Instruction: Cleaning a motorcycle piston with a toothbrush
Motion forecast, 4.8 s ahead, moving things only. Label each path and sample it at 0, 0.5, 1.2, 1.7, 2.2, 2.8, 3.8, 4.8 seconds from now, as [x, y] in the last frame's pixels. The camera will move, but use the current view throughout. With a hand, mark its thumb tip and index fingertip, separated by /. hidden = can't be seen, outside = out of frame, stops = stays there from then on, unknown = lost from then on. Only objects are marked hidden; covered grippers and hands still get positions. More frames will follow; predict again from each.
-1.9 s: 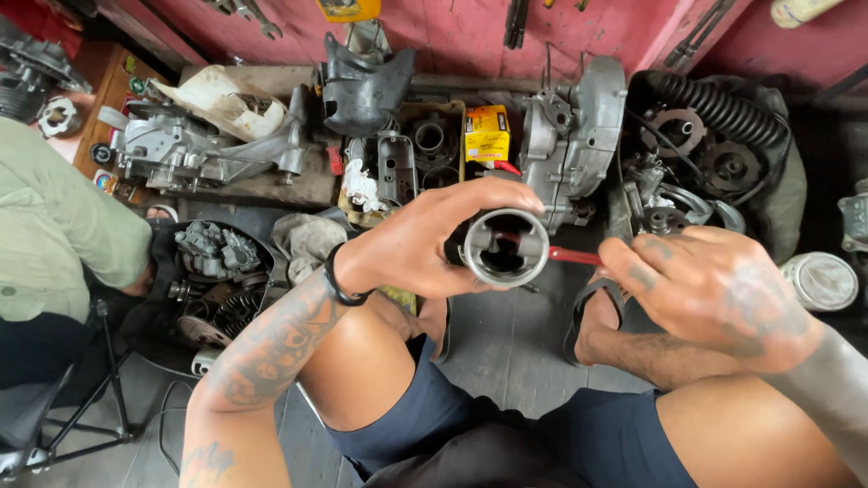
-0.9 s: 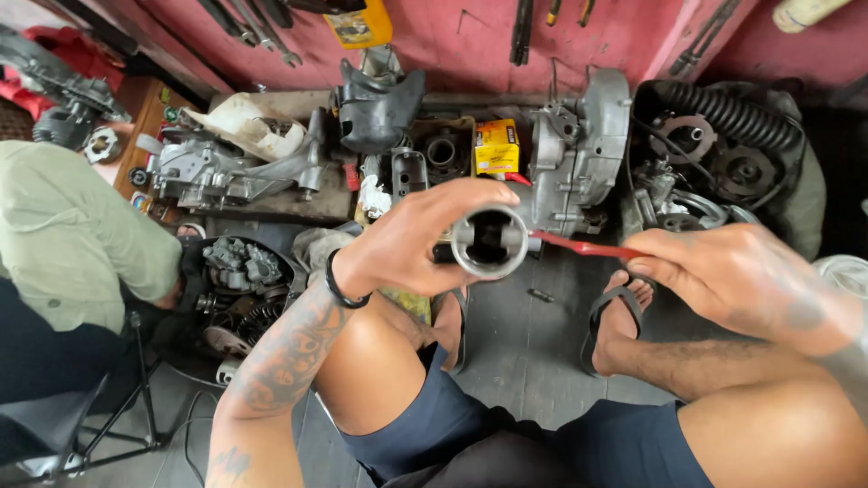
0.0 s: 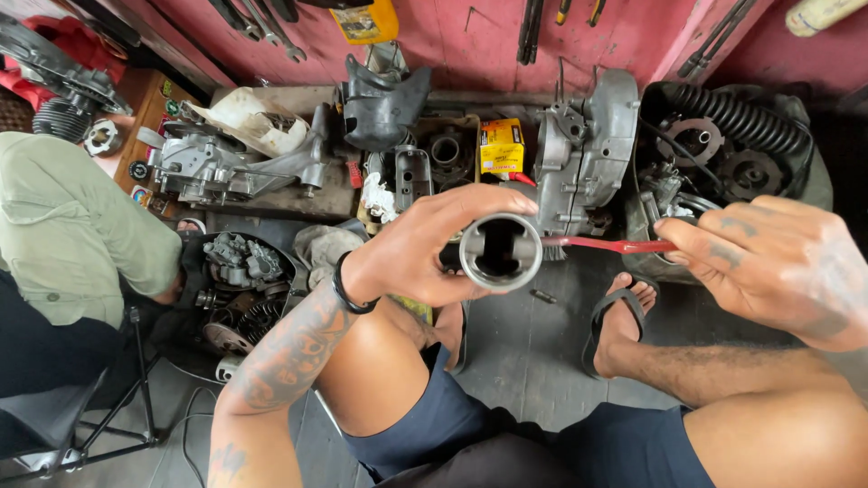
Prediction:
silver metal piston: [500, 252] [536, 301] [533, 270] [533, 297] [534, 291] [433, 192] [483, 232] [535, 294]
red toothbrush: [629, 247] [606, 288] [605, 273] [596, 288] [598, 284] [625, 234] [606, 249] [587, 283]
left hand: [503, 279]/[523, 212] [513, 295]/[564, 269] [537, 304]/[557, 231] [530, 303]/[561, 258] [523, 296]/[556, 256] [454, 241]/[451, 153] [496, 284]/[510, 190] [527, 283]/[559, 264]
right hand: [678, 245]/[668, 228] [633, 292]/[627, 323] [648, 263]/[635, 260] [617, 318]/[606, 294] [616, 291]/[635, 310] [687, 250]/[690, 239] [633, 290]/[654, 235] [596, 291]/[627, 325]

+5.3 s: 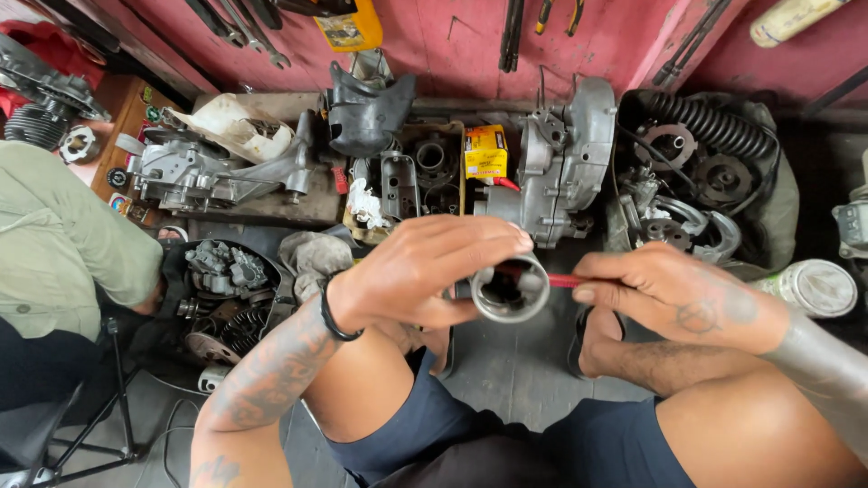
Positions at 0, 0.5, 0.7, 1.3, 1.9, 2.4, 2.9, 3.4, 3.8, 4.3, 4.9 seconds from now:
silver metal piston: [509, 287] [499, 265] [510, 287] [483, 254] [504, 277] [481, 237] [491, 273] [503, 287] [490, 246] [492, 294] [485, 250]
red toothbrush: [570, 282] [567, 281] [577, 281] [578, 263] [587, 269] [583, 253] [587, 268] [614, 273] [603, 262] [597, 297] [606, 269]
left hand: [494, 288]/[524, 248] [501, 319]/[518, 232] [494, 282]/[525, 254] [486, 279]/[497, 215] [485, 284]/[519, 244] [477, 211]/[502, 233] [486, 306]/[503, 232] [486, 296]/[512, 247] [484, 201]/[519, 235] [497, 337]/[517, 250] [485, 288]/[498, 215]
right hand: [579, 293]/[594, 308] [619, 283]/[598, 266] [590, 291]/[609, 335] [635, 250]/[625, 252] [620, 278]/[600, 296] [634, 243]/[623, 237] [623, 252]/[632, 303] [639, 286]/[635, 278] [649, 259]/[644, 255] [606, 316]/[604, 334] [617, 285]/[612, 269]

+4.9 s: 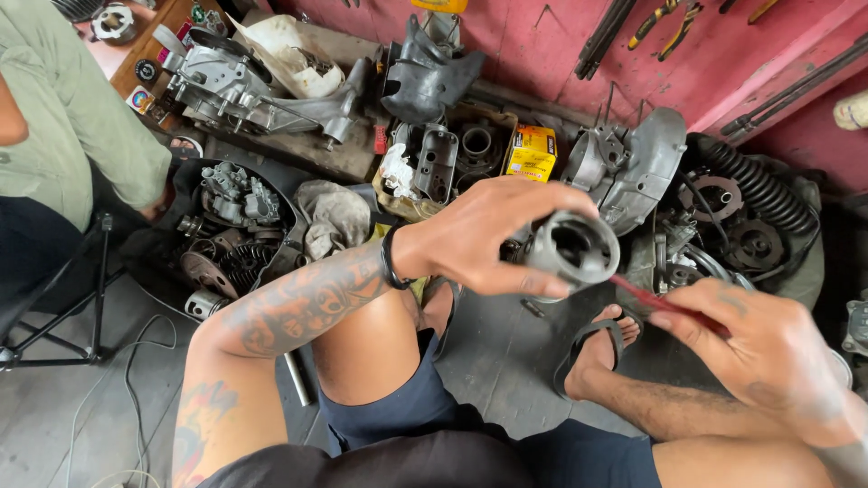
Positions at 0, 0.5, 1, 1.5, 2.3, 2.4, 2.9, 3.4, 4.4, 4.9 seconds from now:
silver metal piston: [572, 252] [573, 247] [573, 242] [579, 248] [574, 225] [577, 228] [579, 246] [569, 233] [577, 233] [582, 250]
red toothbrush: [656, 302] [630, 293] [648, 278] [663, 286] [659, 267] [657, 270] [659, 279] [644, 278] [636, 273] [656, 264]
left hand: [565, 292]/[594, 220] [580, 266]/[593, 199] [574, 243]/[600, 196] [580, 271]/[606, 207] [591, 194]/[604, 192] [589, 215]/[604, 180] [581, 263]/[612, 185] [584, 222]/[596, 176] [566, 276]/[607, 189] [568, 292]/[612, 214]
right hand: [664, 321]/[662, 304] [653, 311]/[669, 349] [672, 306]/[673, 282] [702, 296]/[675, 295] [683, 288]/[691, 262] [685, 298]/[681, 271] [690, 305]/[678, 288] [660, 306]/[641, 318] [673, 288]/[652, 307] [696, 282]/[687, 266]

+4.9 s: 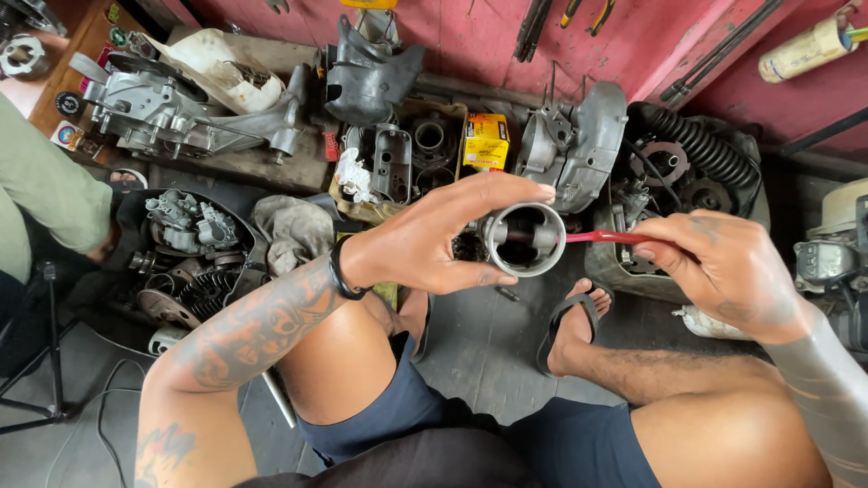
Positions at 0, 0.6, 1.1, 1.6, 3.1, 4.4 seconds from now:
silver metal piston: [523, 237] [525, 235] [510, 208] [481, 196] [478, 197] [470, 202]
red toothbrush: [605, 237] [618, 232] [607, 235] [593, 235] [583, 248] [568, 249]
left hand: [517, 280]/[546, 198] [517, 277]/[541, 194] [499, 232]/[524, 148] [479, 149]/[514, 156] [478, 174]/[505, 130] [461, 187]/[492, 128]
right hand: [644, 251]/[634, 236] [656, 237]/[653, 219] [666, 241]/[655, 232] [657, 243]/[645, 245] [611, 274]/[586, 258] [606, 272]/[584, 258]

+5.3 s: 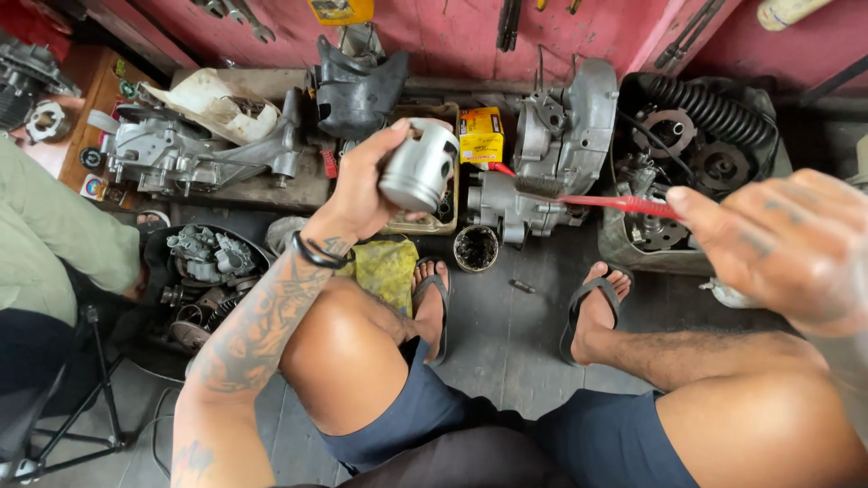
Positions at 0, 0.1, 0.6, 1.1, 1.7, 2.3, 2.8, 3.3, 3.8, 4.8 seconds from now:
silver metal piston: [419, 165] [427, 178] [433, 188] [451, 216] [462, 221] [462, 223] [450, 222] [461, 230] [464, 226] [472, 233]
red toothbrush: [624, 203] [629, 210] [654, 222] [623, 236] [606, 240] [607, 240] [634, 212] [609, 241] [600, 237] [602, 253]
left hand: [405, 124]/[443, 130] [412, 141]/[461, 135] [409, 157]/[455, 118] [426, 217]/[461, 136] [433, 230]/[472, 146] [439, 243]/[472, 150] [422, 252]/[456, 154] [437, 261]/[473, 161] [432, 232]/[472, 161] [466, 270]/[483, 189]
right hand: [690, 205]/[674, 197] [680, 214]/[678, 195] [675, 234]/[736, 239] [648, 248]/[707, 253] [636, 256]/[689, 256] [642, 254]/[690, 265] [669, 230]/[712, 256] [643, 251]/[707, 263] [637, 256]/[678, 264] [624, 284]/[609, 254]

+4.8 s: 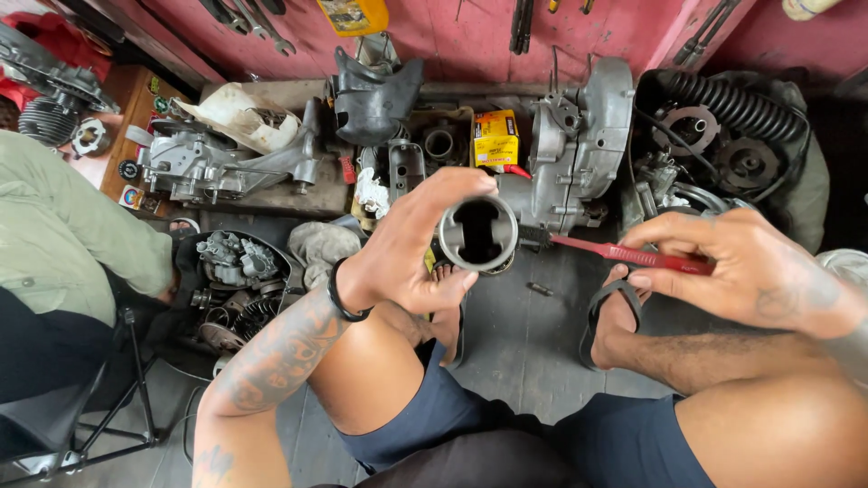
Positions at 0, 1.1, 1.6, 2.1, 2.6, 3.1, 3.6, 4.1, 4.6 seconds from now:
silver metal piston: [477, 233] [476, 235] [482, 230] [477, 227] [477, 228] [473, 226] [475, 228] [457, 221] [461, 221]
red toothbrush: [613, 252] [606, 245] [615, 245] [607, 239] [610, 245] [604, 241] [603, 249] [618, 220] [611, 239]
left hand: [472, 269]/[487, 189] [464, 271]/[478, 169] [469, 254]/[484, 151] [466, 250]/[474, 145] [462, 250]/[474, 145] [458, 246]/[470, 144] [458, 246]/[474, 139] [430, 228]/[461, 126] [437, 228]/[464, 127]
right hand: [636, 283]/[621, 254] [649, 254]/[648, 234] [658, 256]/[667, 240] [650, 254]/[657, 234] [660, 255]/[662, 241] [656, 256]/[658, 238] [646, 257]/[636, 263] [660, 235]/[657, 232] [653, 258]/[650, 241]

